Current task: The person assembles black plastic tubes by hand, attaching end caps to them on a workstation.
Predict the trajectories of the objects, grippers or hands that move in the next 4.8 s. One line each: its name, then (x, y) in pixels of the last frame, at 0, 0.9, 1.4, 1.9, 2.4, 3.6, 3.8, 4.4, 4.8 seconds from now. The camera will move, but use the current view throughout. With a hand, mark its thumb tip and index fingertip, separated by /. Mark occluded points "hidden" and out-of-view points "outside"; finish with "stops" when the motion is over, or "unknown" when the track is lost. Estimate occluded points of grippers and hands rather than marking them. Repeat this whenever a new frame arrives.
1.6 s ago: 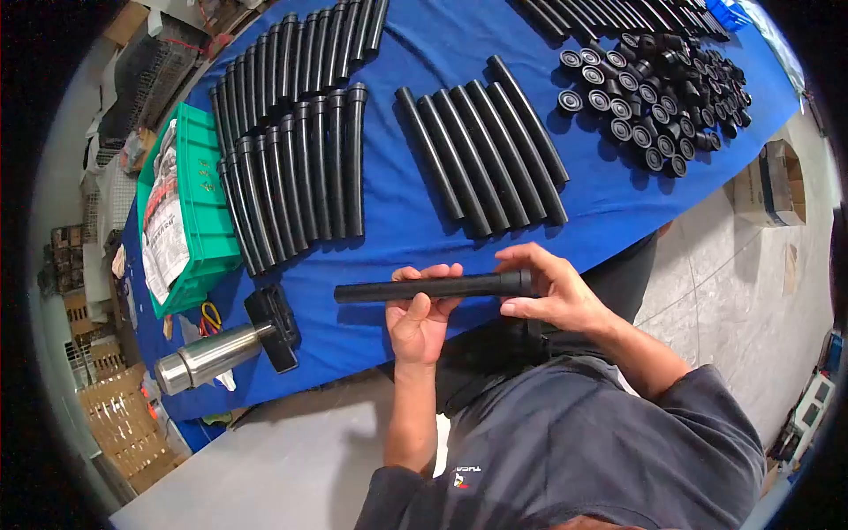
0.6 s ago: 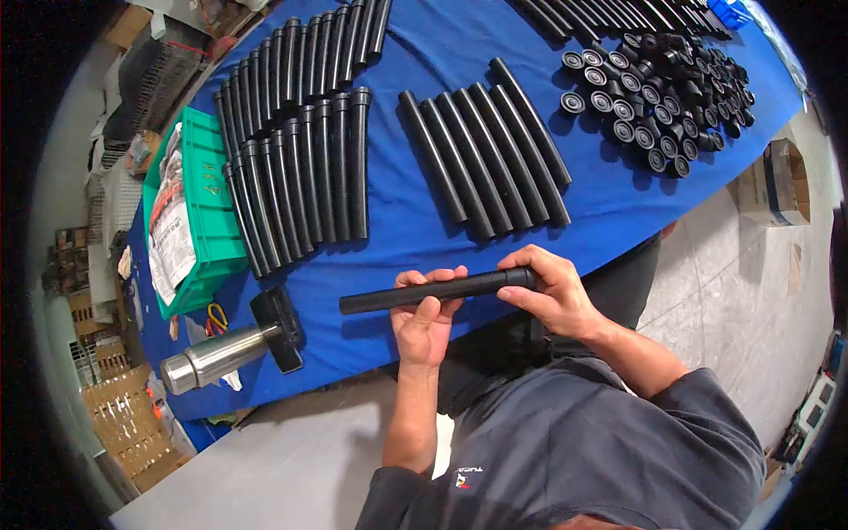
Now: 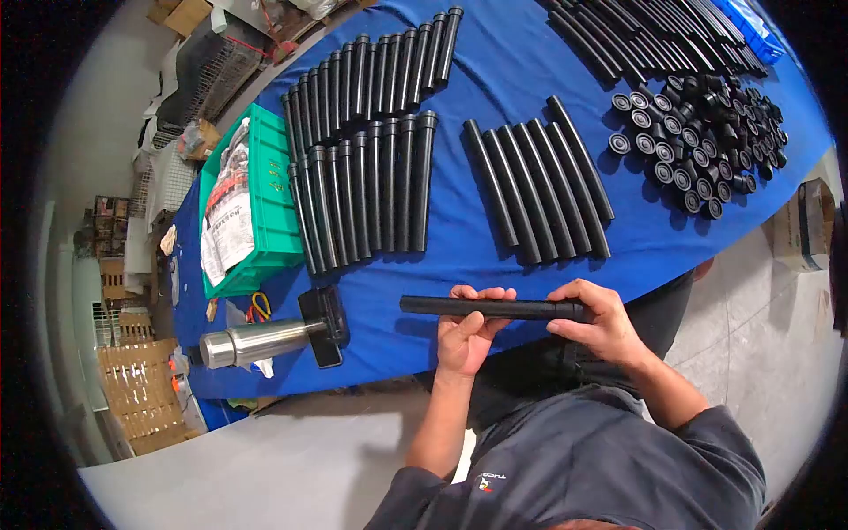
black tube with end cap: (493, 309) (492, 309) (499, 308) (503, 307) (538, 330) (473, 24) (467, 27) (463, 39) (463, 39)
left hand: (479, 315)/(473, 293) (479, 322)/(471, 293) (470, 318)/(469, 290) (485, 320)/(477, 290) (518, 357)/(515, 327) (475, 37)/(461, 28) (467, 39)/(458, 25) (496, 48)/(484, 34) (484, 209)/(472, 187)
right hand: (552, 328)/(554, 298) (547, 327)/(548, 303) (554, 329)/(556, 304) (558, 316)/(553, 303) (592, 317)/(585, 300) (655, 231)/(659, 224) (655, 230)/(658, 224) (659, 231)/(660, 226) (648, 181)/(639, 151)

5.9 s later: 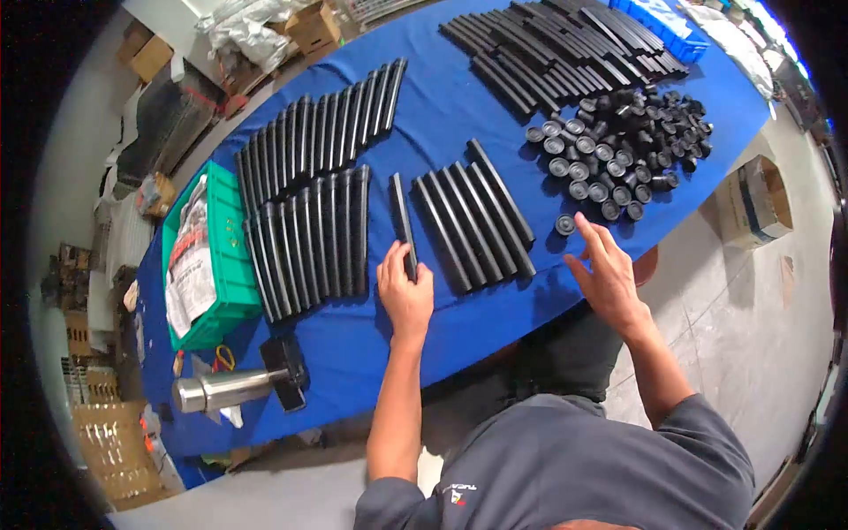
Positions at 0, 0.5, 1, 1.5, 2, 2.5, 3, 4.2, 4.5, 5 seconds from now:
black plastic tube: (404, 225) (404, 276) (454, 333) (466, 327) (463, 327) (457, 326) (430, 334) (452, 329) (388, 328) (407, 346)
left hand: (419, 266)/(406, 247) (405, 328)/(386, 293) (444, 346)/(438, 321) (461, 348)/(456, 315) (458, 348)/(450, 324) (454, 345)/(452, 319) (403, 337)/(409, 331) (429, 346)/(426, 320) (419, 340)/(409, 327) (398, 358)/(398, 329)
right hand: (571, 260)/(579, 217) (477, 348)/(468, 320) (485, 341)/(470, 316) (493, 334)/(474, 308) (486, 334)/(472, 311) (483, 329)/(473, 310) (482, 341)/(470, 315) (485, 335)/(478, 312) (518, 329)/(513, 293) (575, 236)/(565, 218)

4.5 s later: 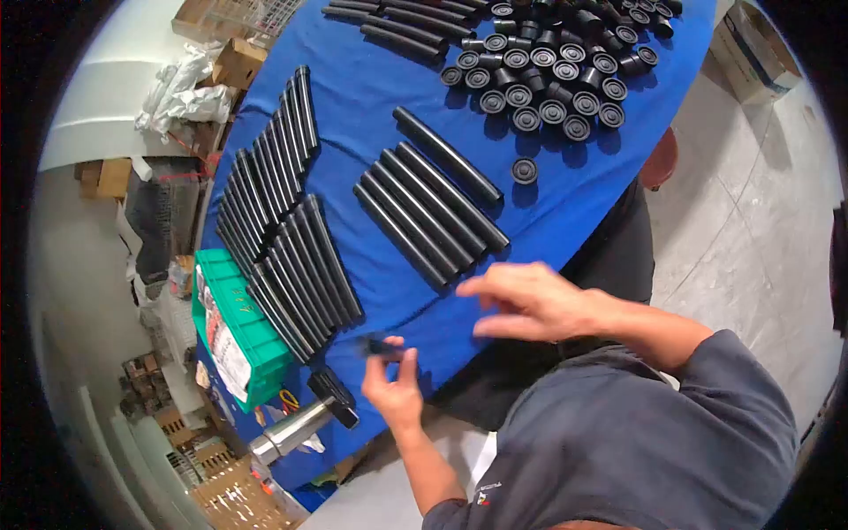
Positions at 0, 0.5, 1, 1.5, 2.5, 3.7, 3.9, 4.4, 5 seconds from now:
black plastic tube: (380, 348) (397, 364) (403, 346) (397, 352) (394, 347) (399, 348) stops
round black end cap: (525, 171) (526, 166) (469, 309) (475, 313) (468, 314) (476, 321) (478, 316) (478, 322) (483, 316)
left hand: (411, 352)/(397, 342) (389, 382)/(383, 352) (414, 351)/(399, 333) (411, 350)/(401, 336) (409, 343)/(399, 333) (390, 357)/(380, 343) stops
right hand: (483, 335)/(467, 294) (537, 183)/(516, 166) (465, 330)/(451, 302) (467, 333)/(452, 310) (460, 342)/(447, 312) (459, 340)/(446, 320) (456, 350)/(449, 324) (455, 350)/(450, 328) (461, 346)/(457, 322)

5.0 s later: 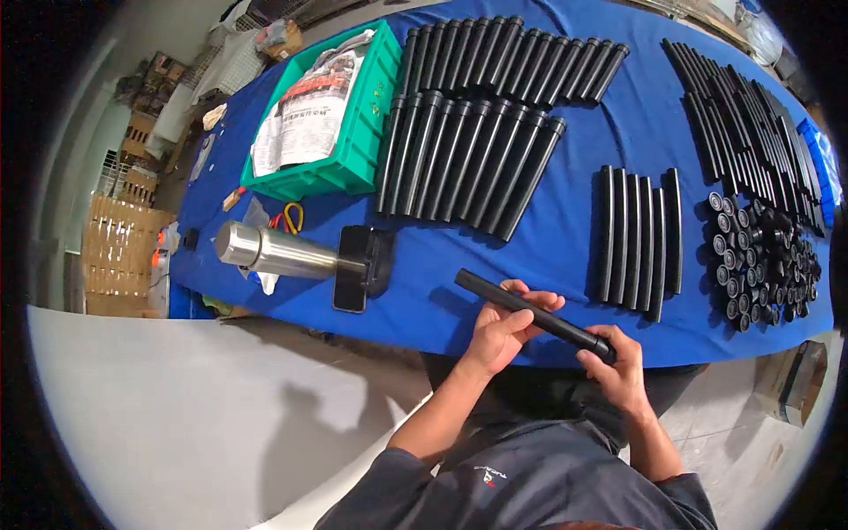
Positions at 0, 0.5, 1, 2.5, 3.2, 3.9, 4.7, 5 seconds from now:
black plastic tube: (533, 314) (533, 318) (534, 317) (534, 321) (558, 343) (552, 369) (537, 44) (522, 45)
round black end cap: (604, 350) (602, 358) (602, 356) (597, 363) (630, 362) (621, 377) (551, 15) (536, 19)
left hand: (531, 313)/(524, 288) (525, 315)/(521, 294) (526, 320)/(522, 292) (529, 323)/(528, 298) (539, 360)/(552, 329) (527, 388)/(540, 362) (541, 57)/(527, 45) (531, 55)/(517, 47)
right hand: (579, 356)/(587, 336) (575, 361)/(581, 338) (582, 362)/(590, 335) (580, 368)/(584, 345) (610, 375)/(613, 345) (603, 391)/(604, 363) (611, 354)/(619, 347) (612, 353)/(620, 345)

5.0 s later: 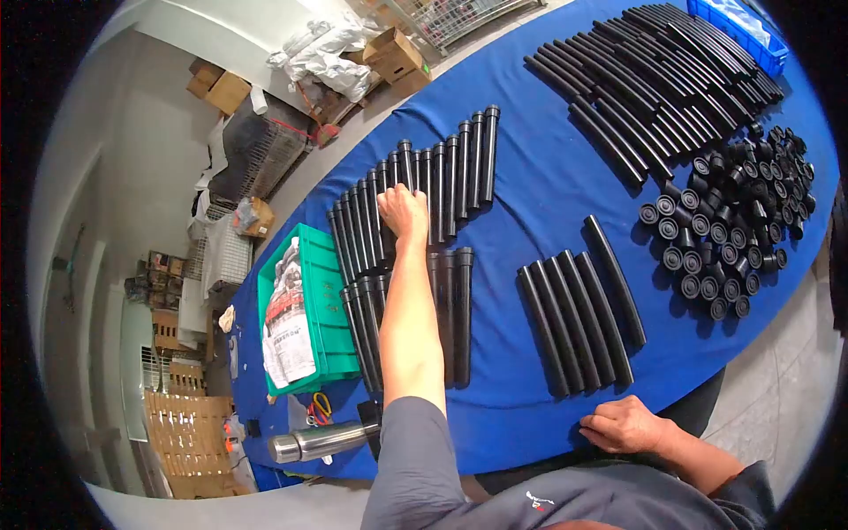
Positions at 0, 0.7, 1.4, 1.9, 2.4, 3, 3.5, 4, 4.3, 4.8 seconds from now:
black plastic tube: (543, 330) (543, 330) (543, 330) (543, 330) (543, 330) (543, 330) (543, 330) (522, 340) (521, 370) (510, 441)
round black end cap: hidden hidden (800, 174) (777, 155) (758, 141) (679, 362) (669, 327) stops
left hand: (416, 192)/(402, 191) (422, 192)/(403, 183) (515, 335)/(503, 324) (515, 333)/(509, 326) (514, 332)/(509, 325) (514, 335)/(510, 328) (519, 334)/(514, 323) (535, 337)/(509, 320) (525, 367)/(521, 339) (494, 441)/(491, 427)
right hand: (586, 435)/(590, 426) (585, 436)/(591, 428) (669, 365)/(680, 368) (739, 152)/(736, 134) (750, 148)/(751, 128) (674, 370)/(685, 340) (679, 361)/(699, 320) (589, 442)/(589, 438) (585, 450)/(585, 427) (549, 471)/(545, 442)

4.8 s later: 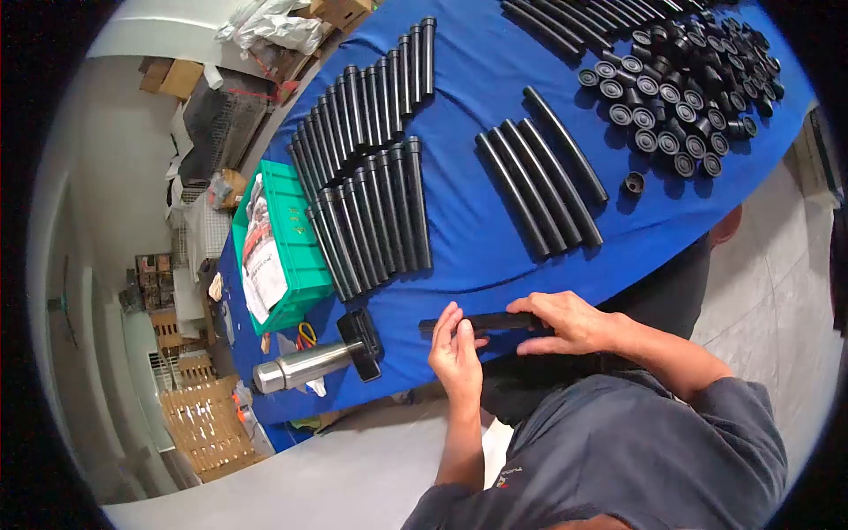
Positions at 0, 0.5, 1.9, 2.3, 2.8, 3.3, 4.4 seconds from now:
black plastic tube: (481, 322) (505, 302) (492, 311) (502, 308) (515, 310) (505, 302) (468, 306)
left hand: (463, 323)/(460, 310) (507, 312)/(498, 292) (458, 313)/(472, 308) (512, 324)/(500, 311) (509, 324)/(507, 298) (507, 318)/(495, 294) (477, 315)/(480, 292)
right hand: (525, 348)/(515, 313) (539, 315)/(528, 280) (535, 321)/(523, 290) (532, 325)/(529, 295) (543, 319)/(525, 290) (544, 313)/(526, 285) (637, 205)/(650, 172)

